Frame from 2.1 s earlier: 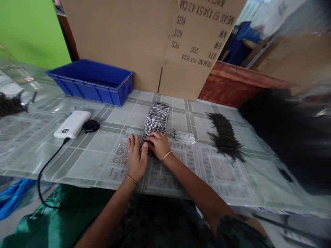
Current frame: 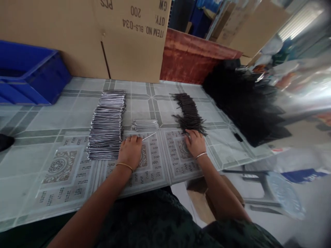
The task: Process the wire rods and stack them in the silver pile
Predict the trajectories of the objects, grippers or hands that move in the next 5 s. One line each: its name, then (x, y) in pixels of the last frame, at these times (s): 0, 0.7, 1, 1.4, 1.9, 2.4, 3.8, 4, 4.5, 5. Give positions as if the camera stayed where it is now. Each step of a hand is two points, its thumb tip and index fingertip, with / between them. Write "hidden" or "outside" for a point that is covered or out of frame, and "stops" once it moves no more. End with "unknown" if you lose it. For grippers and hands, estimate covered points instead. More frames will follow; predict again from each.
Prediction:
thin silver rod: (147, 137) (148, 146) (146, 149) (146, 149) (146, 149) (147, 151) (145, 152) (130, 151) hidden hidden
thin black sleeve: hidden hidden hidden hidden (204, 120) (178, 149) (154, 152) (137, 151) hidden hidden
left hand: (138, 144)/(141, 142) (142, 152)/(143, 147) (144, 152)/(143, 148) (144, 152)/(143, 150) (144, 152)/(144, 150) (145, 152)/(145, 151) (144, 153)/(143, 145) (128, 153)/(126, 144) (101, 160)/(87, 145) (143, 145)/(147, 136)
right hand: (185, 137)/(184, 131) (190, 133)/(186, 131) (192, 133)/(189, 130) (197, 129)/(195, 124) (202, 123)/(202, 118) (172, 149)/(169, 147) (151, 152)/(150, 151) (133, 151)/(134, 152) (98, 147)/(97, 142) (194, 136)/(191, 132)

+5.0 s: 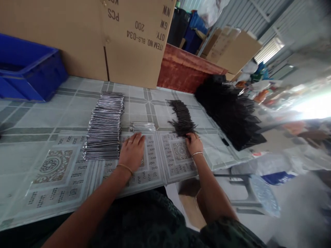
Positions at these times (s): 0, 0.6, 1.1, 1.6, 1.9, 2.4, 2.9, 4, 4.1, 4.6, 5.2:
thin silver rod: hidden hidden (141, 152) (139, 158) (145, 156) (145, 152) (146, 152) hidden hidden hidden hidden
thin black sleeve: hidden (172, 144) (161, 154) (160, 156) (165, 149) (164, 149) (164, 150) hidden hidden hidden hidden
left hand: (142, 146)/(145, 138) (142, 142)/(144, 141) (152, 152)/(147, 151) (150, 158)/(147, 157) (141, 158)/(143, 157) (141, 156)/(140, 154) (140, 156)/(140, 154) (100, 153)/(90, 139) (99, 152)/(88, 139) (127, 155)/(118, 137) (135, 143)/(133, 126)
right hand: (188, 139)/(186, 135) (169, 144)/(165, 141) (153, 156)/(151, 157) (154, 157)/(151, 156) (161, 149)/(157, 145) (158, 151)/(157, 150) (158, 150)/(157, 149) (96, 148)/(93, 148) (93, 148)/(90, 147) (145, 143)/(142, 135) (155, 143)/(152, 134)

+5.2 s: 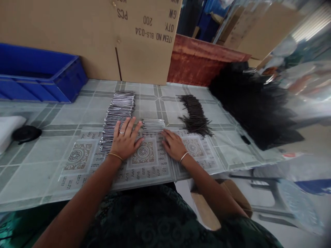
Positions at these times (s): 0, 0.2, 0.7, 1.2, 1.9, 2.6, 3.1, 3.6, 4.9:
thin silver rod: hidden hidden hidden hidden (153, 147) (151, 146) (159, 152) (156, 147) (157, 146)
thin silver rod: hidden hidden hidden hidden hidden (170, 127) (162, 134) (158, 143) hidden
left hand: (143, 138)/(141, 122) (143, 141)/(140, 123) (137, 147)/(128, 129) (148, 155)/(145, 136) (154, 148)/(157, 148) (151, 150)/(154, 145) (156, 154)/(159, 151) (155, 149)/(157, 146) (155, 150)/(156, 147)
right hand: (163, 139)/(160, 130) (169, 130)/(168, 126) (170, 132)/(169, 131) (168, 131)/(167, 128) (162, 146)/(159, 146) (171, 130)/(171, 129) (156, 135)/(152, 132) (165, 150)/(165, 141) (189, 118)/(188, 116)

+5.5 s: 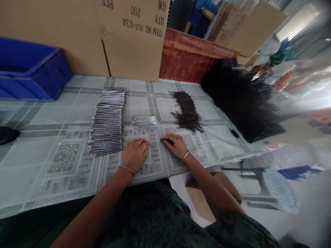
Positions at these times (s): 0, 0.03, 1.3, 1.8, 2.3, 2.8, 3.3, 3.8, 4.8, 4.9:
thin black sleeve: (168, 141) (168, 140) (154, 143) (111, 148) hidden hidden hidden hidden hidden hidden
left hand: (148, 146)/(149, 145) (148, 146)/(149, 145) (149, 145)/(150, 143) (98, 148)/(82, 136) (76, 146)/(69, 137) (84, 142)/(75, 135) (119, 140)/(116, 128) (142, 130)/(144, 130) (140, 151)/(141, 149) (140, 150)/(140, 150)
right hand: (163, 142)/(160, 140) (163, 141)/(160, 140) (155, 144)/(152, 142) (109, 150)/(109, 151) (99, 155)/(100, 133) (132, 138)/(131, 121) (179, 130)/(176, 126) (185, 128)/(183, 127) (182, 116)/(183, 115) (180, 114)/(179, 113)

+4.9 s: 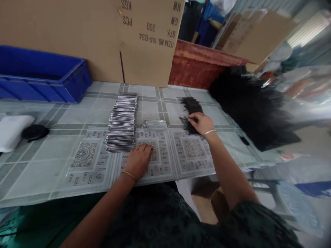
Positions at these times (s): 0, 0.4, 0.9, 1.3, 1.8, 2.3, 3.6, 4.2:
thin silver rod: (154, 148) (154, 149) (153, 148) (156, 147) (157, 147) (143, 150) hidden hidden
thin black sleeve: (194, 119) (186, 121) (172, 147) (171, 147) (166, 147) (150, 148) hidden hidden
left hand: (151, 152)/(151, 151) (150, 154)/(153, 151) (151, 150)/(152, 149) (152, 150)/(153, 149) (153, 150)/(155, 148) (136, 153)/(138, 143) (116, 148)/(103, 138) (115, 144)/(101, 136)
right hand: (191, 119)/(190, 118) (188, 121)/(184, 118) (168, 147)/(164, 145) (166, 148)/(164, 146) (163, 148)/(161, 147) (153, 148)/(152, 147) (121, 154)/(119, 137) (125, 151)/(124, 135)

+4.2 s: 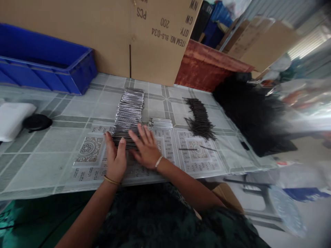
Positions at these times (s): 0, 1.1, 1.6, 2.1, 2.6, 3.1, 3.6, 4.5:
thin black sleeve: (188, 149) hidden hidden (181, 140) (178, 145) (178, 145) (175, 147) (128, 155)
thin silver rod: hidden hidden hidden hidden (165, 145) (165, 144) (165, 146) (121, 157)
right hand: (132, 148)/(132, 132) (177, 146)/(177, 144) (177, 145)/(177, 141) (183, 143)/(180, 140) (177, 146)/(175, 143) (178, 145)/(175, 143) (176, 147)/(173, 146) (126, 156)/(127, 150)

